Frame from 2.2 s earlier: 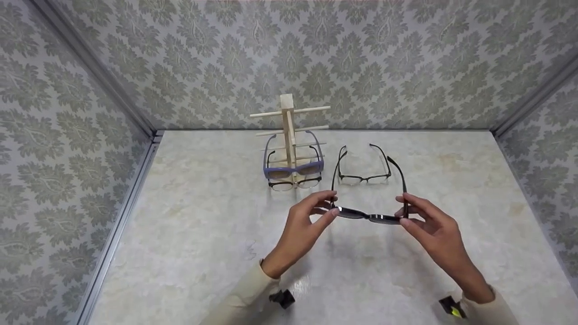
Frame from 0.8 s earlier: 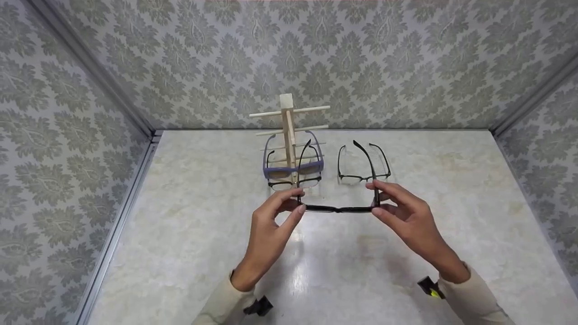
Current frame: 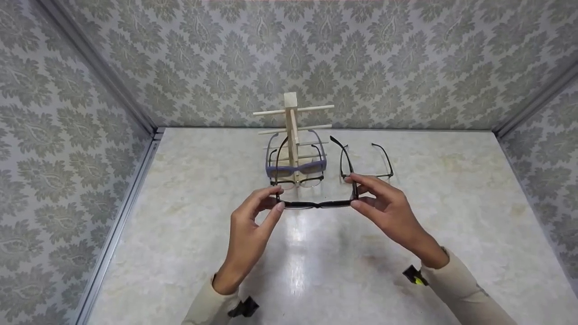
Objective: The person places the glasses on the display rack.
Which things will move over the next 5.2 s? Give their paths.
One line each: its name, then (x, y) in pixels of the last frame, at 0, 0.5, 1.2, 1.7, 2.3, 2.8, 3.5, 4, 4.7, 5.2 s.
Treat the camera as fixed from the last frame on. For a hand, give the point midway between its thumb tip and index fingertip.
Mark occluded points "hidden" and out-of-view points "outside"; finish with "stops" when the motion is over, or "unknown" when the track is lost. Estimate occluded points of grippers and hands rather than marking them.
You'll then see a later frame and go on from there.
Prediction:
black sunglasses: (317, 203) (309, 197) (306, 184) (305, 174) (301, 163) (298, 154) stops
left hand: (279, 194) (271, 188) (268, 174) (266, 163) (263, 151) (260, 141) (260, 139) (260, 140) (252, 146) (262, 171)
right hand: (345, 188) (338, 181) (335, 169) (332, 158) (328, 145) (325, 136) (322, 136) (321, 137) (329, 136) (341, 152)

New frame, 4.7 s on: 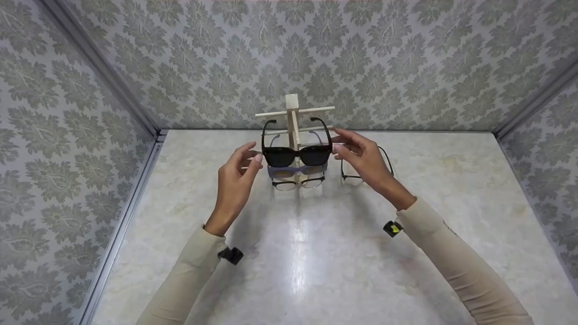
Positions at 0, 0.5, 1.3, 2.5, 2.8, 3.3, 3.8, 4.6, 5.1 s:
left hand: (254, 147) (263, 171) (299, 196) (330, 198) (334, 191) (337, 186) (340, 180) (341, 175) (341, 170)
right hand: (330, 137) (342, 153) (364, 176) (388, 190) (390, 186) (388, 178) (385, 174) stops

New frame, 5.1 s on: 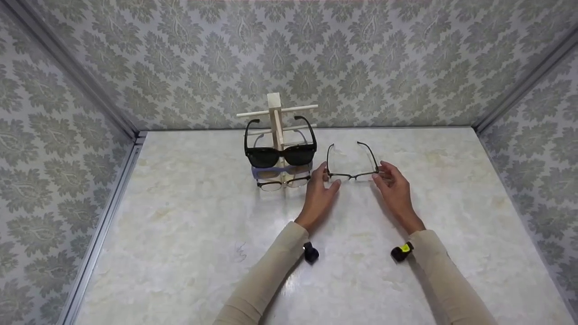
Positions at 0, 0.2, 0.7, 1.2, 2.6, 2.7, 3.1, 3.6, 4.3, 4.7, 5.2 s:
thin dark-framed clear eyeglasses: (352, 177) (353, 177) (353, 177) (355, 180) (364, 188) (363, 188) (362, 188) (362, 183) (360, 169) (356, 161) (349, 152)
left hand: (327, 169) (327, 168) (329, 170) (328, 172) (333, 174) (333, 174) (330, 173) (327, 168) (322, 154) (317, 145) (306, 139)
right hand: (371, 167) (369, 167) (367, 167) (370, 171) (383, 178) (383, 178) (382, 179) (384, 173) (388, 159) (386, 149) (379, 140)

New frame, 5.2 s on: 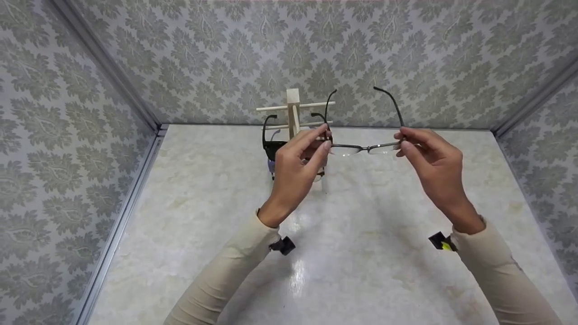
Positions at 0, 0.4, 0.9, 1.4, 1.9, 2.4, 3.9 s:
thin dark-framed clear eyeglasses: (365, 148) (354, 144) (338, 139) (323, 135) (312, 133) (302, 132) (299, 132)
left hand: (324, 133) (312, 130) (295, 126) (279, 123) (268, 121) (261, 118) (256, 118)
right hand: (395, 138) (384, 132) (369, 126) (353, 121) (342, 119) (332, 118) (330, 115)

